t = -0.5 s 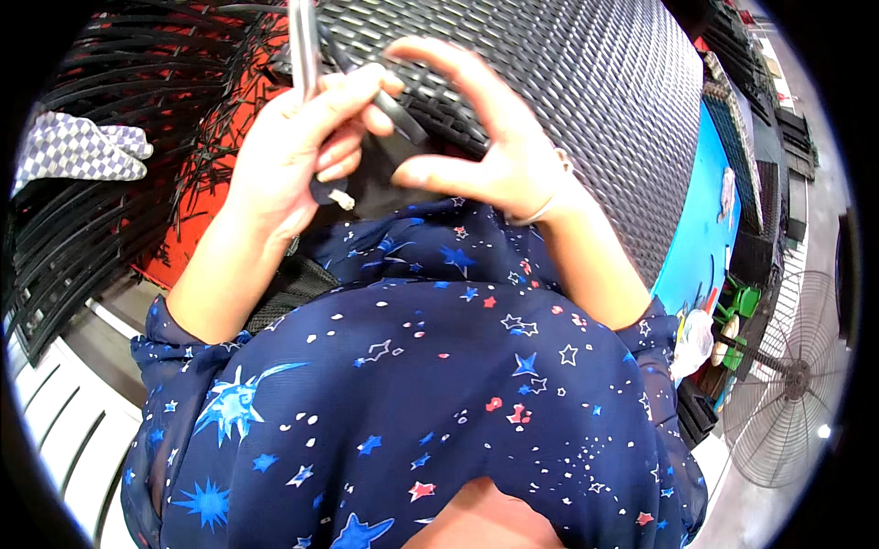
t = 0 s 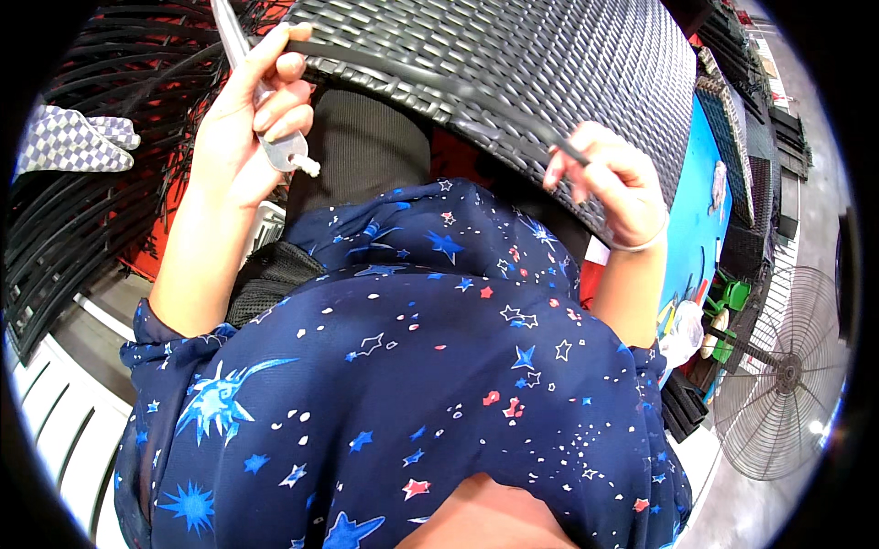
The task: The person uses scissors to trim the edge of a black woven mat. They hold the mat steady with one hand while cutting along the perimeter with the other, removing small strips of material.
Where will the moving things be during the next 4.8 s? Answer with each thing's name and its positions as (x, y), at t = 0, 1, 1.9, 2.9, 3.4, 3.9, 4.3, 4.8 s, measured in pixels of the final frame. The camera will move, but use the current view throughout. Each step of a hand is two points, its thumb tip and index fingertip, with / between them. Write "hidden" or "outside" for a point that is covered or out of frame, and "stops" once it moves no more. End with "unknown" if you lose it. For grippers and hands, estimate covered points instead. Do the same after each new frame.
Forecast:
pointed metal weaving tool: (251, 75) (373, 77) (389, 102) (353, 84) (352, 85) (368, 86) (362, 85) (357, 83)
black plastic rattan strip: (460, 89) (603, 244) (507, 219) (507, 222) (511, 231) (513, 235) (508, 235) (505, 235)
left hand: (265, 43)/(308, 32) (403, 114)/(414, 123) (413, 135)/(420, 141) (338, 84)/(327, 65) (344, 90)/(330, 73) (361, 89)/(344, 70) (351, 87)/(333, 69) (350, 86)/(333, 67)
right hand: (577, 176)/(571, 193) (702, 131)/(625, 72) (449, 166)/(449, 171) (431, 127)/(437, 157) (432, 123)/(434, 151) (430, 128)/(433, 156) stops

